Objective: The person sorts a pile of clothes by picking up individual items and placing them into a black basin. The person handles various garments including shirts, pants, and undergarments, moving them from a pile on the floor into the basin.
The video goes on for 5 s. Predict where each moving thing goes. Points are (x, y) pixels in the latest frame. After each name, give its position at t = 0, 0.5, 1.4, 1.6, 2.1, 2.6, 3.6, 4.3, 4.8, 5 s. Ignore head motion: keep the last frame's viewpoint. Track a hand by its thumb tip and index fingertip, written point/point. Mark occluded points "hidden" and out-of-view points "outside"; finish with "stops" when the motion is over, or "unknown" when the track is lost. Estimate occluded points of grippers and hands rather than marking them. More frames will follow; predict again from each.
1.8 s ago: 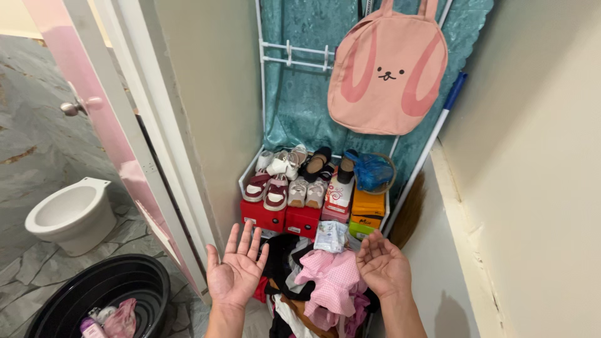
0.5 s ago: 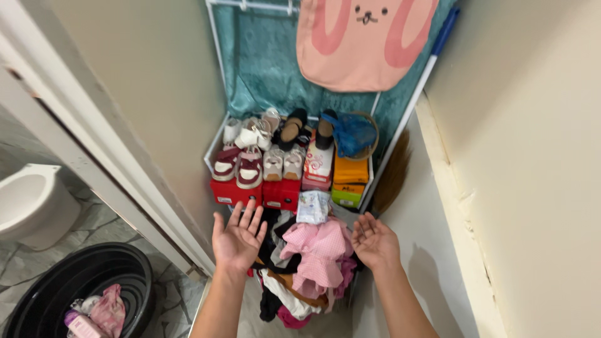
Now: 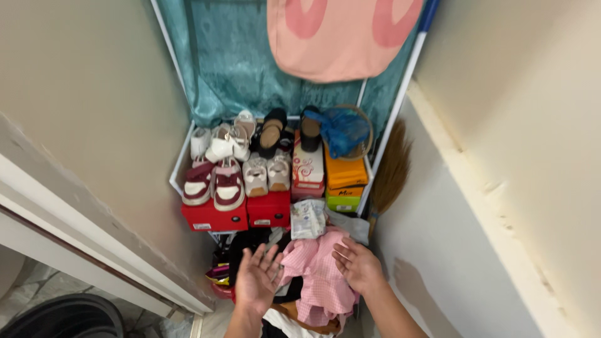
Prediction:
pink gingham garment: (319, 277) (317, 270) (317, 272) (315, 271) (305, 292) (285, 293) (265, 297) outside outside outside
white detergent sachet: (308, 219) (308, 219) (305, 229) (313, 226) (322, 225) (307, 225) stops
left hand: (244, 250)/(265, 245) (310, 276)/(308, 262) (311, 274)/(304, 255) (300, 273)/(297, 266) (281, 302)/(282, 295) (247, 301)/(256, 287) (270, 279)/(265, 264) outside outside (169, 315)/(172, 308)
right hand: (352, 243)/(343, 241) (313, 251)/(313, 234) (305, 251)/(315, 226) (315, 247)/(320, 227) (328, 243)/(327, 228) (315, 286)/(317, 250) (266, 305)/(255, 271) (197, 336)/(195, 321) outside (218, 322)/(213, 312)

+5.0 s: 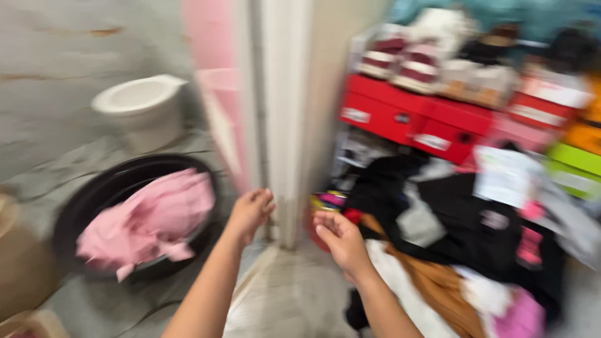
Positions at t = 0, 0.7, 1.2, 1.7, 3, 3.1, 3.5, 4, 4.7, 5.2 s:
white detergent sachet: (505, 177) (505, 177) (475, 239) (415, 228) (484, 294) (505, 305) outside (435, 275) (388, 280) outside
small black garment: (465, 211) (465, 222) (426, 236) (344, 219) hidden hidden hidden (183, 215) stops
neon pink patterned bra: (530, 235) (530, 235) (530, 235) (530, 235) (480, 203) (485, 205) (473, 222) (354, 159) (222, 238) (222, 238)
left hand: (266, 194)/(269, 194) (446, 227)/(432, 217) (406, 230)/(402, 213) (332, 210)/(327, 192) (472, 248)/(465, 202) (475, 249)/(460, 190) (458, 196)/(454, 186) (313, 137)/(315, 124) (255, 171)/(250, 174) (446, 284)/(453, 262)
right hand: (320, 229)/(317, 215) (465, 261)/(460, 247) (461, 252)/(485, 222) (421, 222)/(435, 223) (506, 277)/(499, 287) (540, 296)/(526, 298) outside/(600, 330) (430, 232)/(427, 224) (389, 236)/(385, 236) (506, 296)/(503, 291)

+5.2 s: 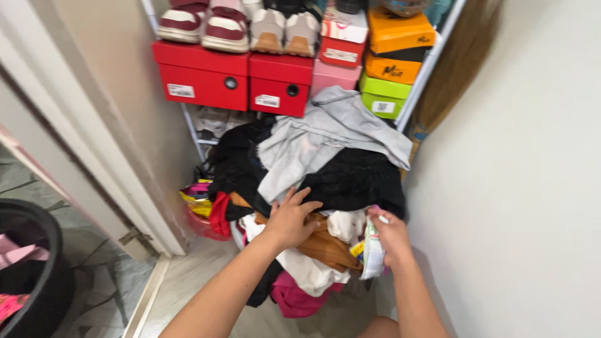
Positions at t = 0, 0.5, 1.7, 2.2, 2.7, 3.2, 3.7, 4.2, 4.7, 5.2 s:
white detergent sachet: (373, 250) (372, 257) (317, 270) (250, 265) (258, 259) (306, 209) (304, 208) (243, 242) outside (231, 232)
small white garments: (346, 225) (353, 216) (284, 220) (67, 271) outside stops
small orchid-pink garment: (376, 214) (376, 214) (376, 214) (376, 214) (376, 214) (373, 231) (392, 216) (256, 209) outside outside
left hand: (315, 228)/(317, 205) (329, 243)/(320, 189) (294, 218)/(294, 200) (36, 259)/(56, 254) (257, 270)/(258, 227) (319, 218)/(306, 202) (317, 216)/(303, 200) (255, 244)/(257, 227) (1, 256)/outside (243, 232)/(241, 222)
right hand: (367, 213)/(366, 209) (353, 224)/(356, 219) (289, 245)/(294, 228) (225, 239)/(229, 230) (254, 218)/(253, 221) (364, 221)/(389, 210) (401, 200)/(407, 195) (264, 227)/(250, 201) (222, 249)/(210, 231) (303, 193)/(316, 164)

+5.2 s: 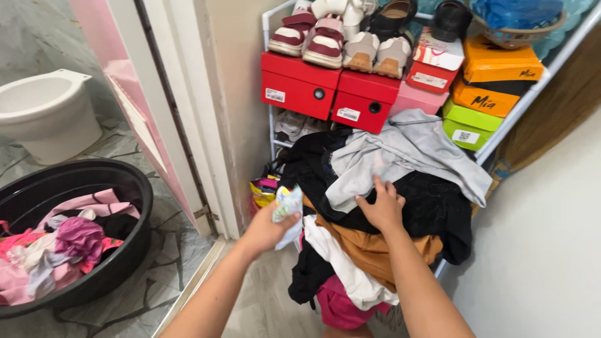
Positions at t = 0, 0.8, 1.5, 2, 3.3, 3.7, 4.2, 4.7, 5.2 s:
white detergent sachet: (288, 214) (266, 227) (309, 208) (318, 215) (211, 204) (212, 232) (232, 229) (264, 222) (280, 228)
gray and black clothes bundle: (399, 158) (389, 162) (369, 200) (358, 197) (243, 190) (255, 246) (268, 277) stops
black and beige clothes bundle: (432, 207) (432, 207) (432, 207) (432, 207) (432, 207) (432, 207) (432, 207) (412, 181) (404, 166)
left hand: (299, 217)/(298, 208) (279, 231)/(275, 218) (323, 198)/(323, 191) (325, 205)/(326, 198) (212, 188)/(214, 182) (214, 214)/(217, 211) (234, 209)/(238, 209) (261, 205)/(267, 201) (275, 205)/(288, 203)
right hand: (357, 197)/(375, 173) (371, 170)/(385, 162) (353, 184)/(360, 176) (369, 208)/(368, 185) (256, 200)/(276, 159) (253, 241)/(253, 213) (279, 206)/(274, 198) (397, 214)/(413, 180) (380, 170)/(390, 152)

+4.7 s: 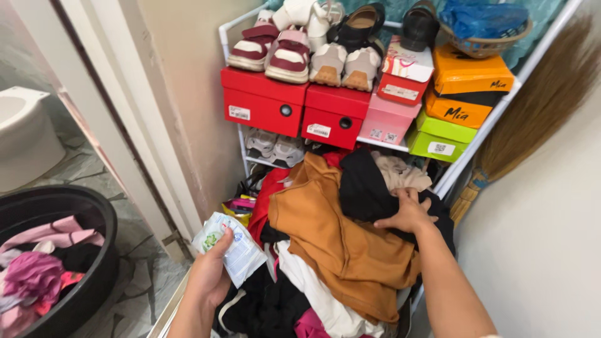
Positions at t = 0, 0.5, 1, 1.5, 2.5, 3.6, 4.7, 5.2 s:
white detergent sachet: (231, 249) (249, 256) (145, 287) outside outside (31, 293) (51, 275) (51, 275)
black and beige clothes bundle: (390, 192) (370, 188) (209, 263) (94, 337) (11, 249) (45, 249) stops
red garment with pale pink bra: (272, 192) (272, 192) (272, 192) (272, 192) (272, 192) (272, 192) (272, 192) (397, 166)
left hand: (227, 230)/(234, 225) (238, 234)/(254, 228) (117, 272)/(130, 262) (33, 330)/(53, 328) outside outside/(13, 278) (282, 222)/(247, 201) (304, 216)/(285, 201)
right hand: (377, 227)/(392, 190) (351, 187)/(360, 168) (226, 252)/(229, 236) (108, 245)/(111, 241) (78, 253)/(82, 199) (43, 210)/(34, 198) (345, 183)/(361, 166) (382, 166)/(386, 162)

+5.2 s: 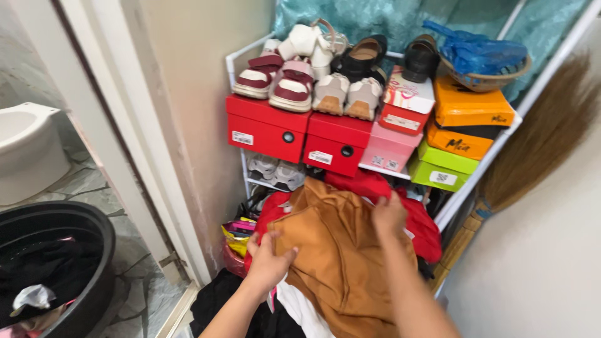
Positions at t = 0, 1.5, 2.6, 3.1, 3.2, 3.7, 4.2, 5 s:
red garment with pale pink bra: (394, 207) (55, 322) outside outside stops
mustard brown garment: (338, 253) (338, 253) (338, 253) (338, 253) (338, 253) (288, 226) (120, 303) outside
left hand: (298, 249)/(279, 231) (207, 262)/(166, 236) outside (206, 277)/(203, 257) (236, 283)/(239, 261) (281, 277)/(284, 231) (77, 287)/(118, 271) (105, 269)/(104, 263)
right hand: (382, 197)/(387, 192) (134, 295)/(109, 232) (132, 312)/(126, 298) (297, 243)/(315, 211) (329, 257)/(367, 210) (309, 230)/(323, 201) outside/(137, 282) (224, 222)/(232, 201)

